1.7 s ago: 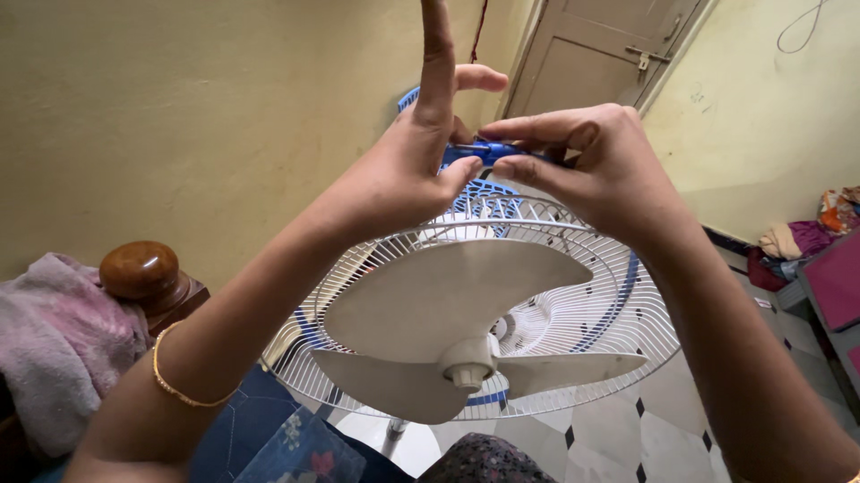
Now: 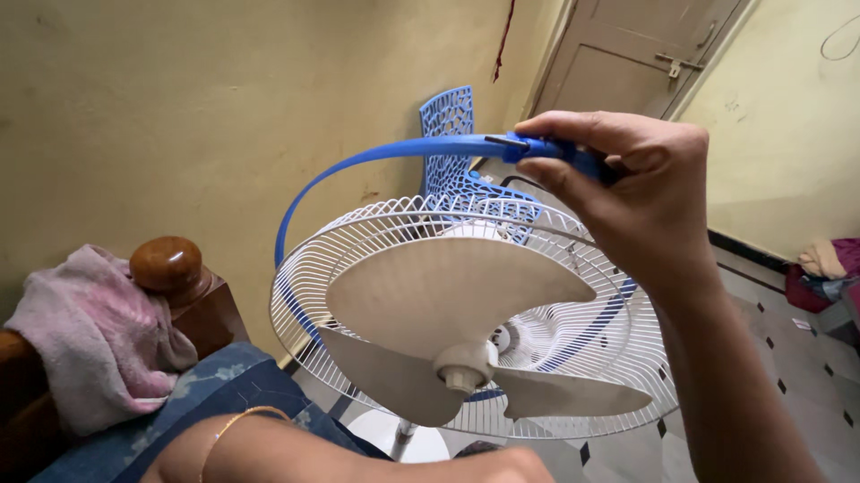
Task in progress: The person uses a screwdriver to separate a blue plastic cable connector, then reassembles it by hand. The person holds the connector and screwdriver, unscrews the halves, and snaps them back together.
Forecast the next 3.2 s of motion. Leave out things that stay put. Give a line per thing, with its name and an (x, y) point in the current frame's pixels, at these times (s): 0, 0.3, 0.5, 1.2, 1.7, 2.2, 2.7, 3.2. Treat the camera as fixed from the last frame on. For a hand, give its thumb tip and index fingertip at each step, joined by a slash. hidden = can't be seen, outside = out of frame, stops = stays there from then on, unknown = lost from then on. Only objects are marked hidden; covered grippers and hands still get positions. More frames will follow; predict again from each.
blue plastic fan guard ring with bolted connector: (511, 148) (518, 146) (515, 148) (534, 145) (527, 147) (530, 152) (527, 152) (534, 148)
small metal nut: hidden hidden hidden (494, 121) (491, 132) (498, 138) (503, 139) (507, 134)
right hand: (523, 163)/(526, 124) (527, 160)/(529, 121) (527, 161)/(531, 123) (534, 158)/(540, 123) (528, 159)/(534, 124) (529, 162)/(534, 128) (529, 163)/(531, 130) (541, 162)/(539, 130)

